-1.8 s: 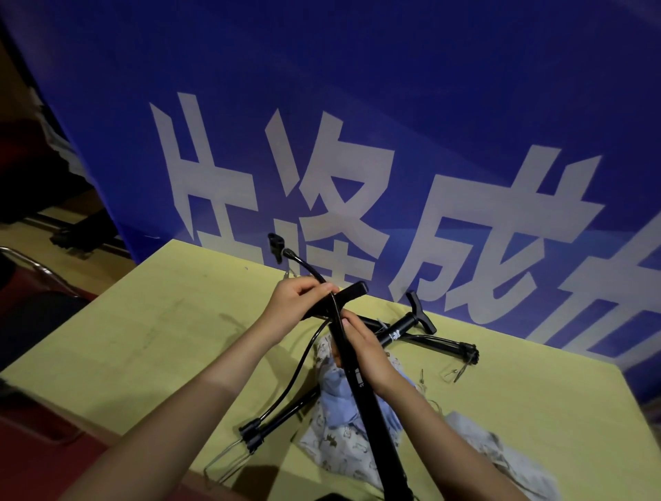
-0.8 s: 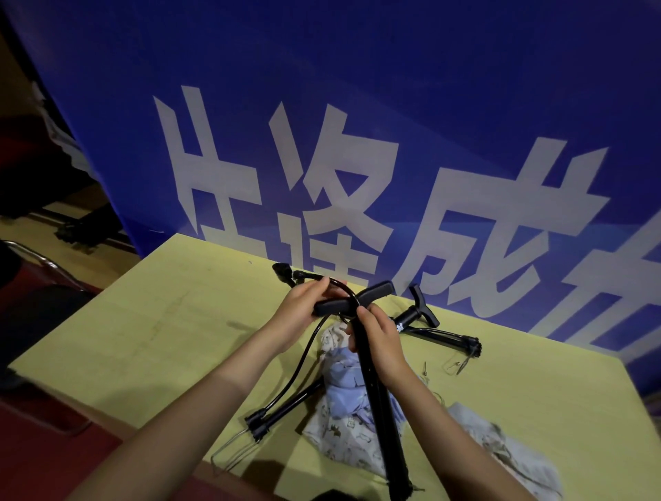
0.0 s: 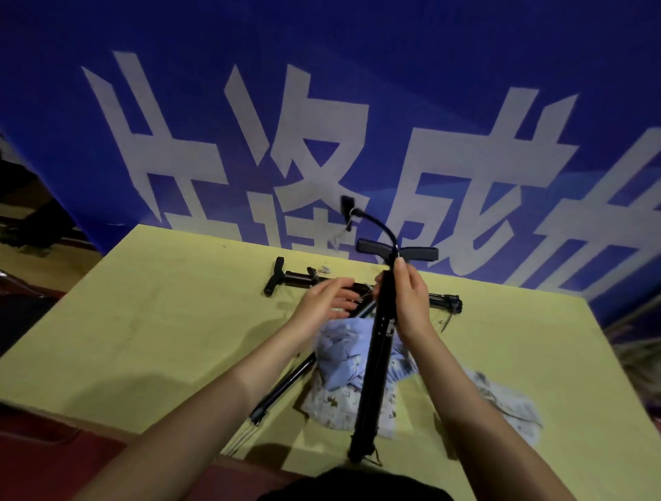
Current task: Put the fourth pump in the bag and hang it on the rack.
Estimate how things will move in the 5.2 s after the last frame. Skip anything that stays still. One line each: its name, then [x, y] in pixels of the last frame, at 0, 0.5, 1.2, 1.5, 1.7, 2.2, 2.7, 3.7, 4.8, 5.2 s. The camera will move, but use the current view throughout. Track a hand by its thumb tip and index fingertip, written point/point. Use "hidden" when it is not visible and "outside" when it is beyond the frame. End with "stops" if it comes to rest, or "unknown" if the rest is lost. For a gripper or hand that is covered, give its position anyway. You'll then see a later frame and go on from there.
black hand pump with hose tucked over handle: [380, 346] [446, 333] [554, 334] [562, 316] [574, 318] [594, 339] [590, 346] [607, 358] [620, 344] [587, 337]
white patterned drawstring bag: [506, 408] [506, 408] [506, 408] [506, 408] [506, 408] [506, 408] [506, 408] [511, 404] [558, 368] [545, 361]
left hand: [343, 281]/[356, 285] [426, 331]/[433, 362] [463, 322]/[443, 334] [492, 318]/[488, 333] [499, 319]/[494, 325] [515, 332]/[520, 340] [438, 355]/[431, 369] [469, 368]/[475, 362] [524, 335]/[538, 328] [512, 322]/[519, 316]
right hand: [399, 259]/[385, 272] [498, 281]/[488, 285] [569, 325]/[567, 323] [582, 310]/[581, 305] [604, 300]/[587, 307] [558, 339]/[543, 336] [552, 352]/[549, 352] [564, 360]/[563, 356] [569, 348]/[568, 339] [552, 357]/[552, 341]

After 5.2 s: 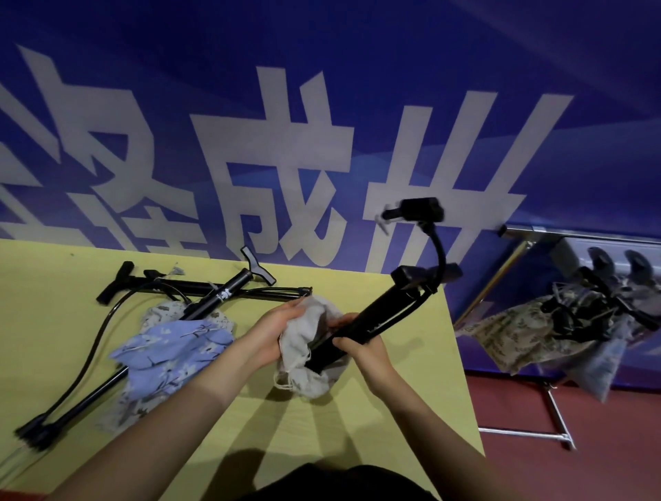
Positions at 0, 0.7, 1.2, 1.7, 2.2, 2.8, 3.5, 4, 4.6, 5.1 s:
black hand pump with hose tucked over handle: [370, 321] [333, 315] [319, 304] [307, 303] [288, 311] [298, 305] [315, 297] [330, 301] [331, 309] [329, 304]
white patterned drawstring bag: [305, 351] [308, 350] [299, 339] [287, 338] [277, 341] [292, 347] [304, 345] [319, 358] [321, 371] [315, 358]
left hand: [305, 312]/[317, 305] [298, 290]/[312, 291] [298, 268]/[306, 269] [275, 260]/[277, 261] [252, 258]/[274, 266] [268, 257]/[271, 260] [286, 267]/[285, 270] [304, 273]/[304, 270] [293, 327]/[294, 335] [279, 296]/[281, 292]
right hand: [338, 344]/[336, 328] [332, 289]/[333, 279] [318, 277]/[309, 277] [347, 291]/[331, 291] [312, 303]/[316, 315] [340, 285]/[342, 294] [359, 251]/[364, 236] [339, 269]/[344, 266] [341, 280]/[346, 280] [339, 288]/[343, 283]

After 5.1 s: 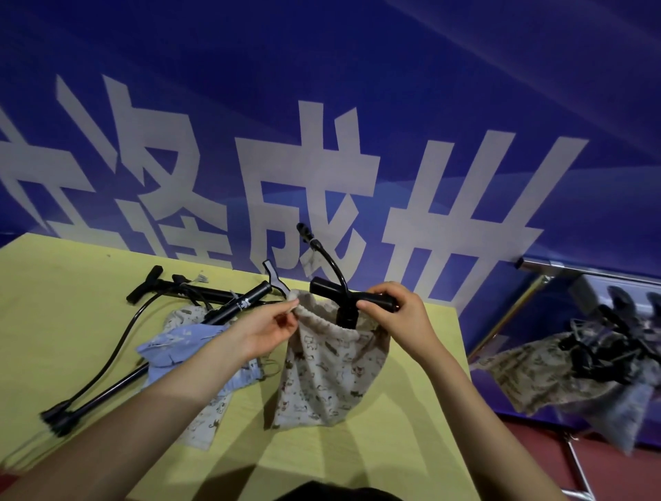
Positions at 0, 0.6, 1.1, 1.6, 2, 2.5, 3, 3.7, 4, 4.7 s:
black hand pump with hose tucked over handle: [347, 316] [339, 315] [335, 320] [323, 322] [319, 310] [337, 309] [345, 307] [335, 295] [339, 301] [297, 304]
white patterned drawstring bag: [330, 367] [323, 366] [321, 367] [318, 373] [323, 364] [325, 371] [336, 372] [329, 367] [329, 371] [308, 364]
left hand: [301, 305]/[302, 302] [276, 290]/[283, 295] [291, 292]/[304, 281] [310, 296]/[320, 289] [303, 292]/[312, 283] [314, 292]/[320, 269] [326, 298]/[330, 272] [321, 292]/[331, 270] [322, 295]/[329, 274] [292, 290]/[304, 265]
right hand: [358, 302]/[362, 298] [348, 299]/[352, 295] [347, 306]/[346, 300] [336, 294]/[335, 295] [366, 268]/[366, 235] [355, 286]/[337, 272] [363, 286]/[351, 257] [342, 292]/[338, 281] [347, 286]/[352, 258] [310, 301]/[301, 281]

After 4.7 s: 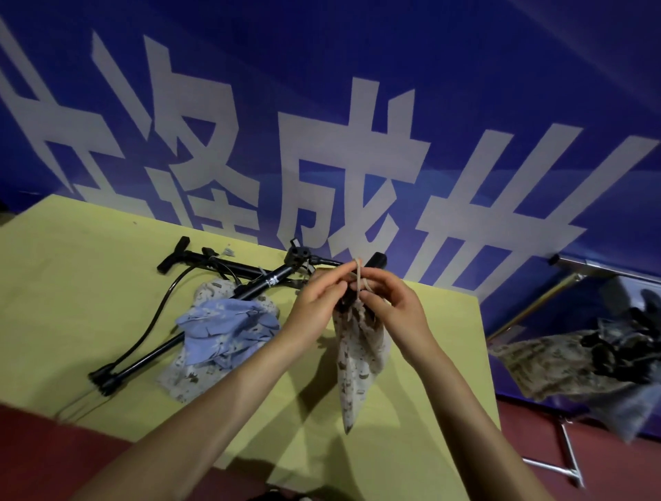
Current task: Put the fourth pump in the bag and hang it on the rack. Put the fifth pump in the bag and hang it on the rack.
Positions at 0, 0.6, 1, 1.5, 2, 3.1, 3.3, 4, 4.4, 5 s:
black hand pump with hose tucked over handle: [349, 294] [361, 298] [395, 323] [480, 331] [584, 363] outside outside [650, 374] [659, 374] [659, 374]
white patterned drawstring bag: [359, 353] [336, 370] [380, 379] [441, 376] [559, 421] [634, 455] [637, 435] [598, 395] [619, 398] [619, 398]
left hand: [343, 279]/[359, 257] [336, 282]/[343, 273] [377, 297]/[387, 277] [526, 301]/[538, 294] outside/[657, 352] outside outside outside outside [418, 395]/[434, 401]
right hand: [360, 292]/[354, 271] [361, 263]/[363, 270] [407, 277]/[401, 263] [549, 309]/[537, 288] outside outside outside outside outside [487, 383]/[485, 400]

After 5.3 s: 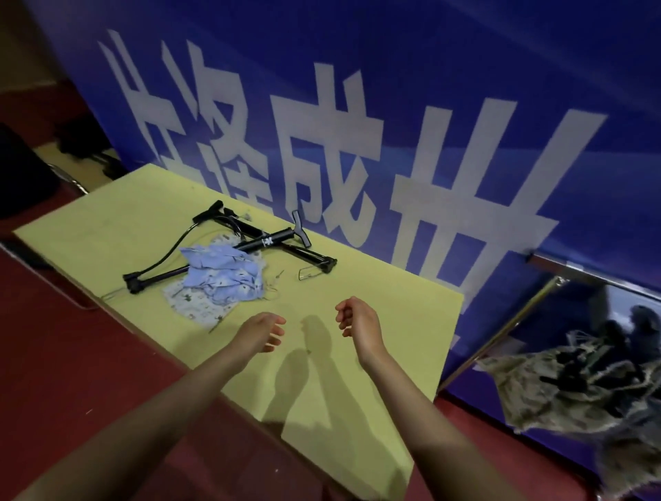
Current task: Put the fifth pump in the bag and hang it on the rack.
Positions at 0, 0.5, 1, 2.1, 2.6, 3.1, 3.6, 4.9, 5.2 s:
blue floral drawstring bag: [222, 273] [222, 273] [234, 279] [242, 269] [245, 270] [271, 284] [226, 273] [206, 272] [198, 264]
left hand: [275, 320]/[285, 327] [224, 291]/[221, 303] [235, 287]/[241, 287] [233, 209]/[248, 216] [228, 208]/[234, 208] [225, 251]/[241, 253] [175, 218]/[205, 229] [213, 238]/[216, 253] [208, 229]/[216, 241]
right hand: [353, 308]/[339, 315] [278, 291]/[272, 299] [259, 298]/[271, 296] [245, 228]/[264, 227] [244, 273]/[246, 288] [305, 273]/[290, 264] [255, 260]/[246, 267] [261, 285]/[276, 283] [253, 284]/[246, 286]

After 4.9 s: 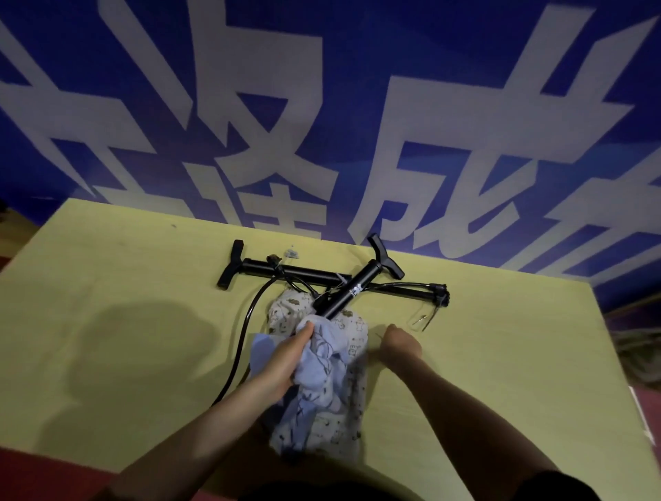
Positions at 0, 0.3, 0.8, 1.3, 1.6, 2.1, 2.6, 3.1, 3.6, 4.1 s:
blue floral drawstring bag: [313, 372] [313, 378] [348, 371] [392, 393] [442, 403] [499, 411] [509, 406] stops
black hand pump with white logo: [325, 308] [325, 308] [325, 308] [325, 308] [325, 308] [325, 308] [325, 308] [302, 339] [286, 334] [292, 273]
left hand: [315, 326]/[327, 344] [323, 324]/[335, 335] [350, 307]/[374, 327] [380, 334]/[384, 338] [420, 346]/[437, 356] [463, 344]/[466, 354] [322, 347]/[322, 348] [236, 408]/[212, 393] [199, 396]/[195, 407] [167, 313]/[164, 323]
right hand: [376, 350]/[388, 339] [382, 362]/[384, 374] [378, 367]/[383, 389] [429, 375]/[425, 378] [473, 387]/[466, 374] [525, 391]/[550, 417] [443, 368]/[438, 361] [330, 321]/[337, 329] [318, 302]/[320, 309] [361, 228]/[354, 237]

